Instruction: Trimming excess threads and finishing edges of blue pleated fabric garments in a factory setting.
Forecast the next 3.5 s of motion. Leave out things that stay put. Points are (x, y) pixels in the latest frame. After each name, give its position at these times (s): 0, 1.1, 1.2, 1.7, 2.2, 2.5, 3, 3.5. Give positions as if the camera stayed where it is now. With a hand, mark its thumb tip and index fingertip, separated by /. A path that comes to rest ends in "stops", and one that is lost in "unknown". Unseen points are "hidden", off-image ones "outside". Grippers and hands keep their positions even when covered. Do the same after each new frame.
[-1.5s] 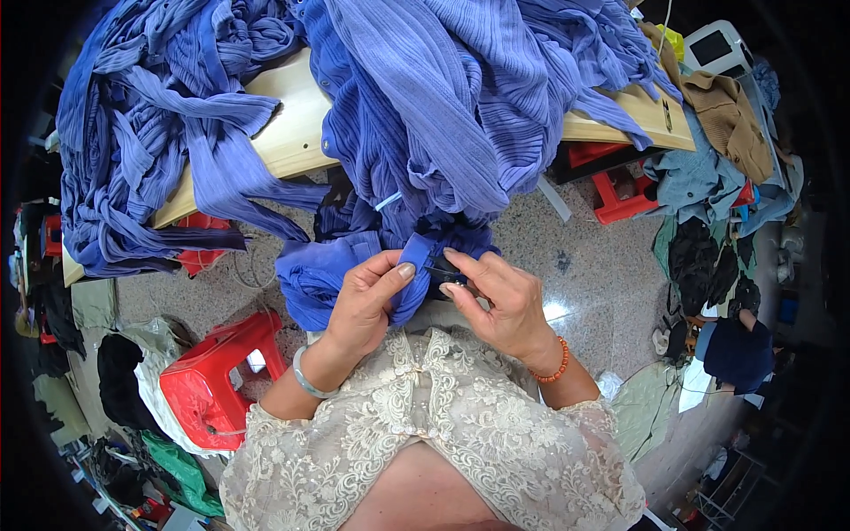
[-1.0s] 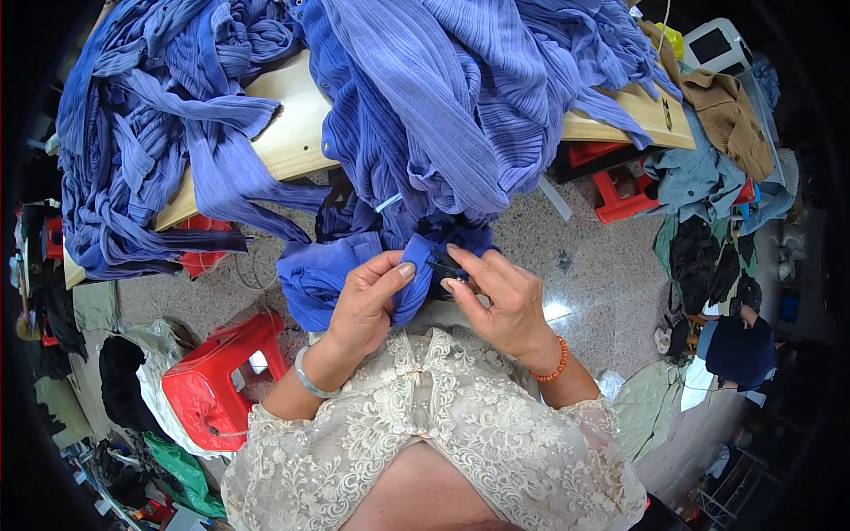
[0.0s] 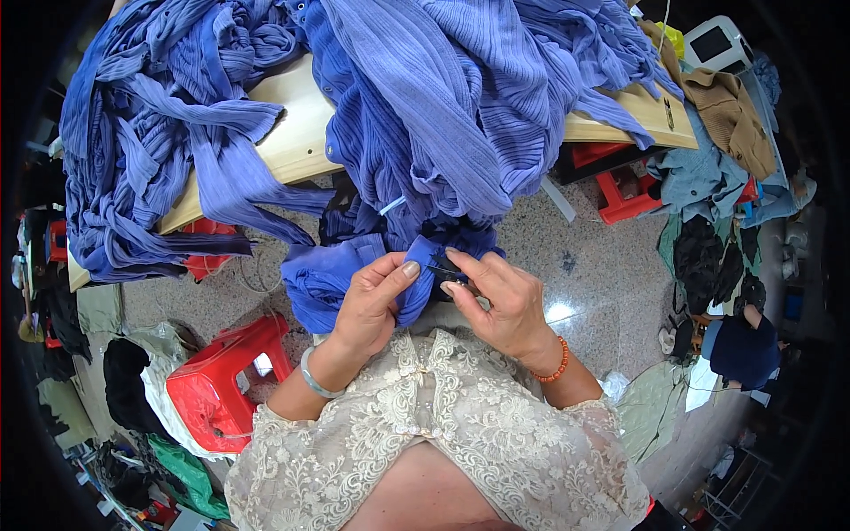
black thread snips: (452, 275) (486, 253) (486, 255) (452, 280) (471, 271) (475, 271) (462, 278) (458, 279)
left hand: (410, 268)/(424, 261) (415, 276)/(429, 262) (415, 276)/(428, 261) (416, 274)/(426, 257) (418, 277)/(429, 260) stops
right hand: (456, 288)/(456, 253) (471, 257)/(469, 233) (470, 261)/(468, 235) (458, 293)/(455, 260) (467, 284)/(462, 256) (471, 281)/(463, 254) (469, 293)/(459, 263) (465, 293)/(459, 264)

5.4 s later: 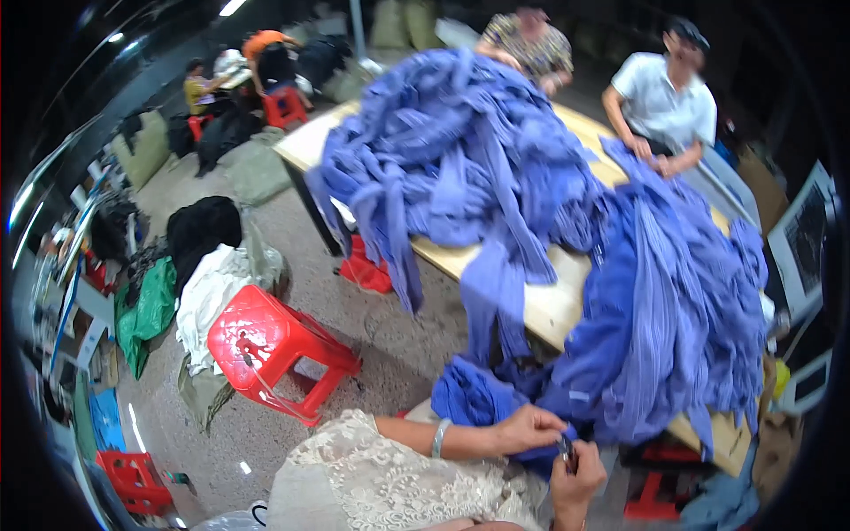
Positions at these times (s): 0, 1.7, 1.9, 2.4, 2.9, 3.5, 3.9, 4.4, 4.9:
blue pleated garment: (486, 401) (540, 428) (543, 427) (548, 422) (527, 400) (507, 391) (484, 387) (509, 398) (514, 399)
black thread snips: (567, 451) (589, 456) (599, 446) (589, 438) (563, 441) (569, 435) (554, 438) (564, 408) (575, 412)
left hand: (557, 437)/(566, 432) (529, 439)/(536, 431) (539, 441)/(541, 441) (548, 423)/(552, 429) (549, 421)/(554, 426) (548, 428)/(551, 434) (529, 427)/(537, 427) (514, 407)/(522, 404) (511, 416)/(513, 416)
right hand: (566, 452)/(571, 447) (569, 448)/(579, 447) (583, 440)/(585, 442) (579, 438)/(588, 428) (558, 451)/(575, 432) (550, 438)/(572, 414) (534, 440)/(544, 431) (550, 416)/(546, 407) (561, 419)/(561, 400)

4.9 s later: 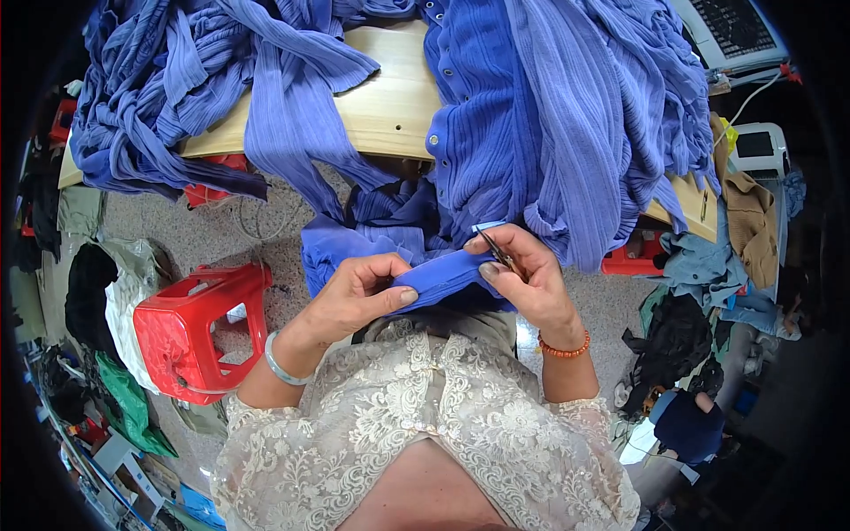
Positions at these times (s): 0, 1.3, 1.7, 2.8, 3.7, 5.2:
blue pleated garment: (405, 272) (413, 280) (402, 269) (386, 268) (380, 271) (377, 269)
black thread snips: (501, 254) (535, 278) (499, 267) (472, 292) (477, 291) (483, 285)
left hand: (414, 297)/(417, 291) (410, 320)/(410, 312) (418, 278)/(438, 277) (428, 278)/(440, 272) (437, 270)/(445, 268) (438, 274)/(445, 270)
right hand: (485, 270)/(472, 245) (513, 282)/(505, 265) (483, 271)/(484, 237) (475, 309)/(483, 274) (477, 308)/(486, 273) (474, 290)/(484, 259)

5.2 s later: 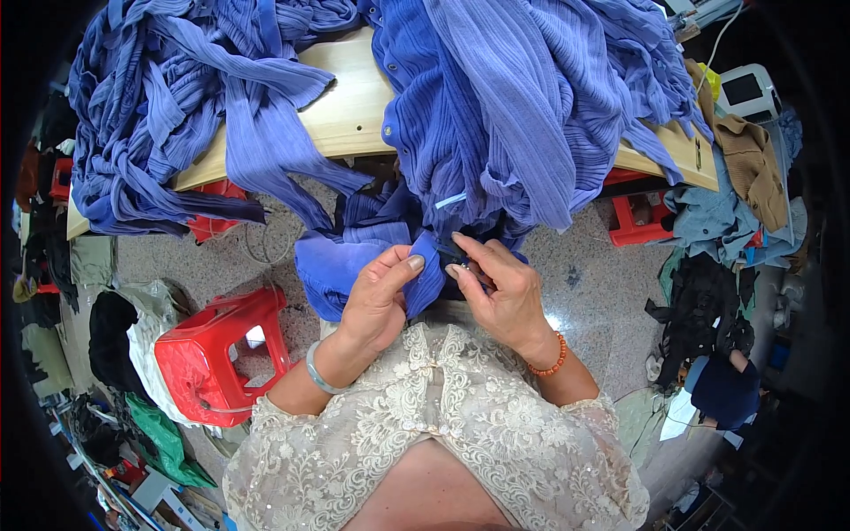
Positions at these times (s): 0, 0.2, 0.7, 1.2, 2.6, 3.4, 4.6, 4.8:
blue pleated garment: (359, 263) (360, 263) (363, 261) (362, 259) (358, 264) (398, 270) (411, 282) (384, 268)
black thread snips: (465, 263) (459, 260) (479, 261) (445, 280) (475, 270) (505, 245) (519, 292) (542, 317)
left hand: (418, 259)/(425, 255) (418, 260)/(425, 256) (415, 260)/(425, 255) (411, 249)/(420, 228) (411, 255)/(425, 235) outside (395, 305)/(421, 263) (469, 330)/(486, 306)
right hand: (457, 270)/(461, 236) (453, 271)/(457, 239) (462, 269)/(458, 239) (457, 296)/(456, 262) (448, 284)/(463, 228) (488, 258)/(491, 276) (495, 303)/(499, 304) (522, 332)/(521, 321)

